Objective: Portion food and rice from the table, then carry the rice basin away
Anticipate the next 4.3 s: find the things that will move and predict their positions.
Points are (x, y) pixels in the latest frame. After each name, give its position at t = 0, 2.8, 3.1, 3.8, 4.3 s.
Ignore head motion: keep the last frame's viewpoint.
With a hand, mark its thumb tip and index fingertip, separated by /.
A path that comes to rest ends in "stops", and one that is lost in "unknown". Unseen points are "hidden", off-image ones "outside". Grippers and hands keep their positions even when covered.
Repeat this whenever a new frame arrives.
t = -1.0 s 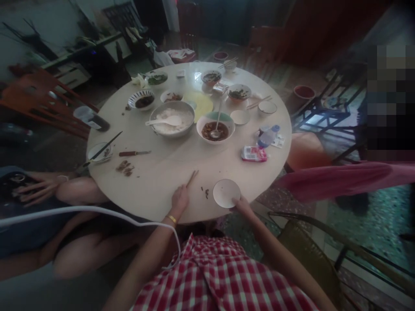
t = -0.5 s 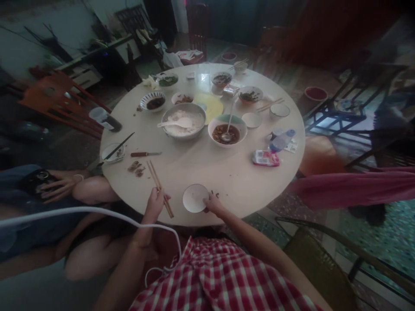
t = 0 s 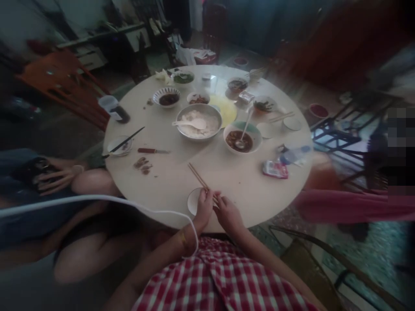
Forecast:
small white bowl: (195, 201) (204, 233) (205, 253) (228, 234) (227, 231)
pair of wooden chopsticks: (204, 185) (254, 182) (239, 189) (234, 198) (235, 219)
left hand: (215, 188)/(214, 192) (200, 237)/(197, 229) (201, 259)/(198, 247) (224, 241)/(222, 233) (224, 239)/(222, 231)
right hand: (218, 206)/(216, 197) (262, 193)/(257, 186) (252, 200)/(243, 193) (251, 203)/(240, 197) (250, 220)/(239, 216)

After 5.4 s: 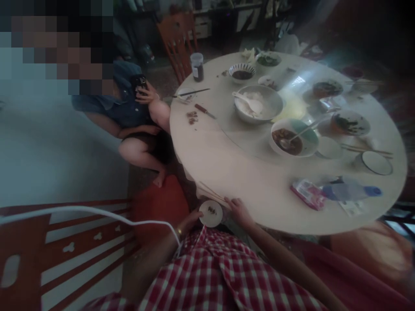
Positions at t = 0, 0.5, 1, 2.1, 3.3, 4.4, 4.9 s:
small white bowl: (211, 213) (177, 197) (164, 162) hidden (167, 147) stops
pair of wooden chopsticks: (219, 197) (222, 160) (212, 132) (200, 124) (196, 127) (196, 123) (208, 132)
left hand: (203, 217)/(208, 206) (172, 203)/(174, 198) (159, 166)/(161, 163) unknown
right hand: (231, 209)/(223, 198) (229, 174)/(224, 166) (216, 142)/(215, 137) (207, 130)/(204, 126) (205, 128)/(197, 126) (205, 125)/(197, 122) (215, 140)/(210, 133)

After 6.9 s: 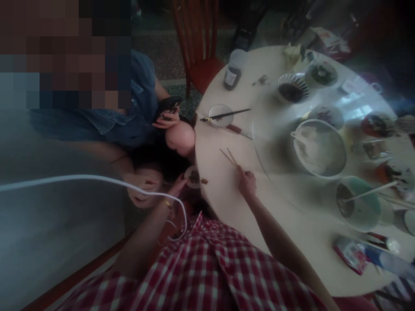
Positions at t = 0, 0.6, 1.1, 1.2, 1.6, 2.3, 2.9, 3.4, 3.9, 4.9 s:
pair of wooden chopsticks: (235, 165) (214, 184) (205, 187) (204, 186) (220, 180) (211, 182) (222, 158) (206, 176) (219, 147) (212, 177)
right hand: (244, 179)/(238, 168) (223, 192)/(212, 181) (212, 194)/(202, 185) (212, 194)/(202, 185) (230, 192)/(223, 180) (218, 190)/(211, 179) (232, 172)/(225, 161) (216, 182)/(207, 173) (229, 158)/(221, 150) (223, 186)/(212, 178)

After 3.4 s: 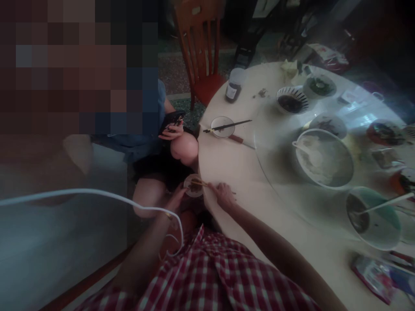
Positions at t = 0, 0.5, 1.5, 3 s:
small white bowl: (194, 186) (193, 185) (193, 186) (194, 195)
pair of wooden chopsticks: (209, 186) (222, 157) (215, 187) (226, 189)
left hand: (191, 187)/(189, 183) (190, 187)/(189, 183) (190, 188)/(188, 183) (188, 197)/(188, 191)
right hand: (220, 191)/(210, 182) (232, 168)/(224, 159) (226, 195)/(215, 187) (235, 207)/(228, 194)

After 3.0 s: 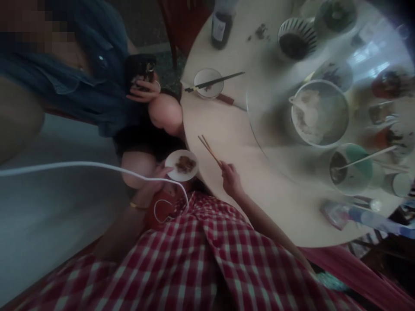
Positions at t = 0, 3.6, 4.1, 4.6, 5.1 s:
small white bowl: (182, 165) (222, 151) stops
pair of wooden chopsticks: (215, 156) hidden (358, 218) (266, 171) (234, 154)
pair of black chopsticks: (215, 81) (221, 78) (211, 69) (232, 94) (232, 155)
left hand: (176, 168)/(176, 161) (216, 69)/(213, 66) (200, 83)/(194, 81) (223, 116)/(223, 115) (234, 169)/(231, 164)

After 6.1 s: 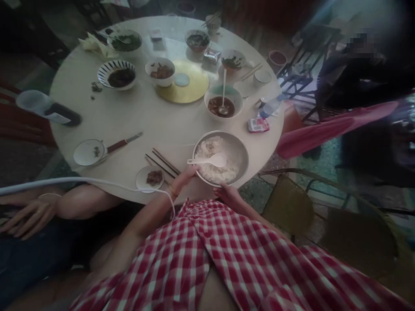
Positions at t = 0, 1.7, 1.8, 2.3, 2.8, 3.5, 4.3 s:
metal rice basin: (220, 159) (230, 155) (230, 155) (230, 155) (230, 155) (229, 159) (227, 158)
white rice paddle: (211, 160) (211, 160) (211, 160) (211, 160) (211, 160) (211, 160) (185, 163)
pair of wooden chopsticks: (250, 73) (250, 73) (249, 72) (263, 79) (285, 92) (293, 122) (246, 137)
right hand: (217, 184)/(217, 185) (268, 72)/(263, 72) (258, 71)/(253, 70) unknown

